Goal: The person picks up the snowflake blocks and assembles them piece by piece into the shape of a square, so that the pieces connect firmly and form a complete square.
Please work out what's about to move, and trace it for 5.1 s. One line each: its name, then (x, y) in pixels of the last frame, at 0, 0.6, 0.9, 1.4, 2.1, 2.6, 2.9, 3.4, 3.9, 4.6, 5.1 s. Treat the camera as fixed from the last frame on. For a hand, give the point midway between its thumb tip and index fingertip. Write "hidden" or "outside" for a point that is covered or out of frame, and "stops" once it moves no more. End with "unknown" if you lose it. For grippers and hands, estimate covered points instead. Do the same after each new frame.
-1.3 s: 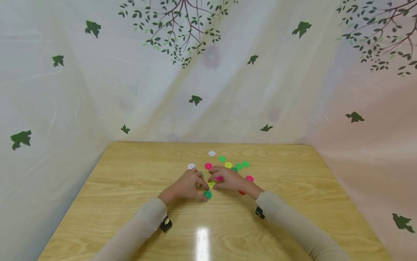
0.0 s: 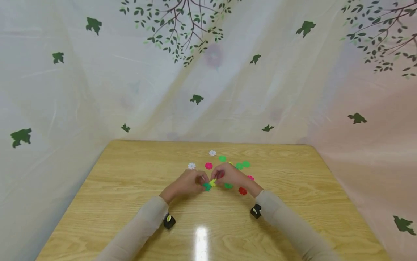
teal snowflake block: (207, 187) (210, 164) (209, 156) (210, 151) (210, 153) (210, 152) (210, 154) (209, 154) (207, 152) (202, 151) (203, 153)
yellow snowflake block: (212, 183) (215, 162) (215, 154) (216, 148) (215, 150) (215, 151) (214, 152) (213, 152) (212, 150) (208, 150) (209, 151)
pink snowflake block: (220, 175) (220, 175) (220, 175) (220, 175) (220, 175) (220, 175) (220, 175) (220, 175) (220, 175) (219, 177) (219, 167)
left hand: (207, 187) (210, 163) (208, 155) (210, 149) (209, 150) (210, 150) (210, 151) (208, 150) (206, 149) stops
right hand: (214, 181) (216, 163) (217, 154) (219, 148) (218, 149) (217, 150) (216, 152) (214, 152) (216, 155) (219, 178) (219, 164)

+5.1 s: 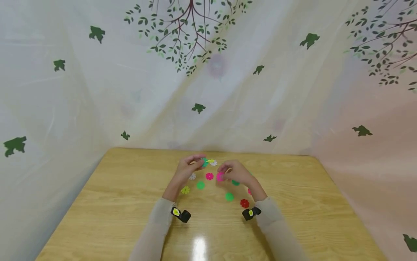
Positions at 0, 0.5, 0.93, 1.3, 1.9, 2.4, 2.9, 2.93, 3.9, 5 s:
teal snowflake block: (205, 162) (206, 163) (206, 164) (206, 163) (205, 161) (197, 163) (193, 162) stops
yellow snowflake block: (210, 161) (211, 161) (211, 163) (211, 162) (211, 161) (202, 163) stops
pink snowflake block: (220, 177) (219, 161) (218, 162) (217, 162) (217, 161) (210, 162) (206, 161) stops
light green snowflake block: (229, 196) (229, 196) (229, 196) (229, 196) (229, 196) (229, 196) (229, 196) (229, 196) (228, 190) (214, 160)
right hand: (220, 174) (220, 159) (219, 158) (217, 158) (219, 157) (211, 159) (220, 175) (221, 178) (227, 190) (215, 159)

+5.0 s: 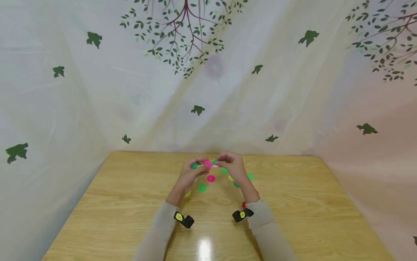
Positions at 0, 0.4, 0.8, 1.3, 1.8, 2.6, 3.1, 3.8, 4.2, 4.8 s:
red snowflake block: (245, 205) (245, 205) (245, 205) (245, 205) (245, 205) (245, 205) (245, 205) (238, 198) (229, 183) (219, 159)
right hand: (216, 161) (216, 161) (216, 161) (216, 160) (216, 161) (222, 168) (241, 198) (238, 201) (228, 184) (218, 157)

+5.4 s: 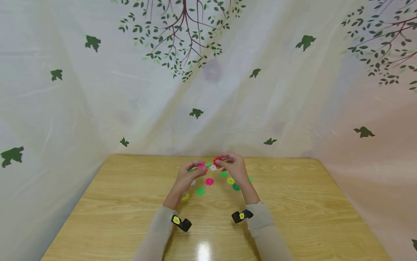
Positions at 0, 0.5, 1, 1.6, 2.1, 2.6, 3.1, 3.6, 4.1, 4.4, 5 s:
teal snowflake block: (191, 170) (192, 171) (193, 171) (192, 170) (192, 170) (191, 170) (194, 179) (198, 188) (195, 191) (194, 189) (191, 188)
pink snowflake block: (202, 167) (202, 168) (203, 167) (203, 167) (203, 168) (202, 167) (205, 173) (207, 178) (204, 180) (202, 179) (196, 177)
red snowflake block: (217, 162) (215, 165) (216, 166) (215, 165) (215, 166) (215, 164) (215, 164) (214, 167) (212, 169) (209, 167) (201, 164)
right hand: (217, 158) (216, 161) (216, 161) (215, 161) (215, 162) (216, 160) (217, 160) (216, 163) (213, 164) (211, 162) (212, 173)

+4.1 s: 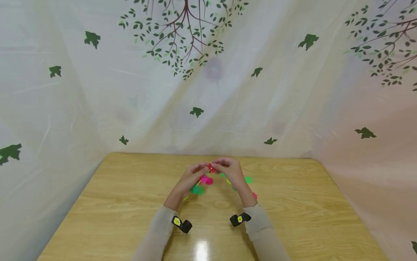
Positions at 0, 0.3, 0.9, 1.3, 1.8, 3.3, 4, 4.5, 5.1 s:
pink snowflake block: (204, 179) (201, 178) (196, 176) (196, 176) (195, 176) (198, 176) (201, 177) stops
red snowflake block: (212, 168) (209, 166) (201, 163) (200, 162) (200, 162) (201, 164) (204, 164) stops
pink snowflake block: (210, 181) (210, 181) (210, 181) (210, 181) (208, 180) (211, 164) stops
left hand: (210, 166) (206, 165) (200, 162) (200, 161) (199, 160) (201, 161) (203, 163) stops
right hand: (213, 163) (211, 161) (212, 172) (211, 178) (208, 181) (211, 163) stops

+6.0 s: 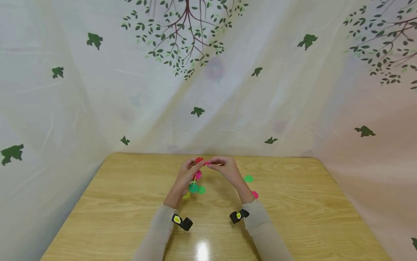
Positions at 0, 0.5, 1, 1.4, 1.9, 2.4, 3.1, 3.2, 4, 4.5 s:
red snowflake block: (199, 161) (192, 158) (190, 157) (190, 158) (194, 160) (197, 160) stops
pink snowflake block: (207, 163) (200, 159) (197, 158) (197, 159) (202, 162) (204, 162) (205, 161) (205, 161) (207, 162) (203, 163)
light green snowflake block: (202, 190) (202, 190) (202, 190) (204, 190) (212, 168) (211, 162) (212, 162) (212, 162) (213, 162) (209, 162)
left hand: (204, 161) (197, 158) (194, 157) (195, 158) (199, 160) (201, 160) (200, 158) (200, 158) (203, 160) (205, 160)
right hand: (207, 163) (206, 170) (201, 191) (207, 191) (212, 167) (213, 160) stops

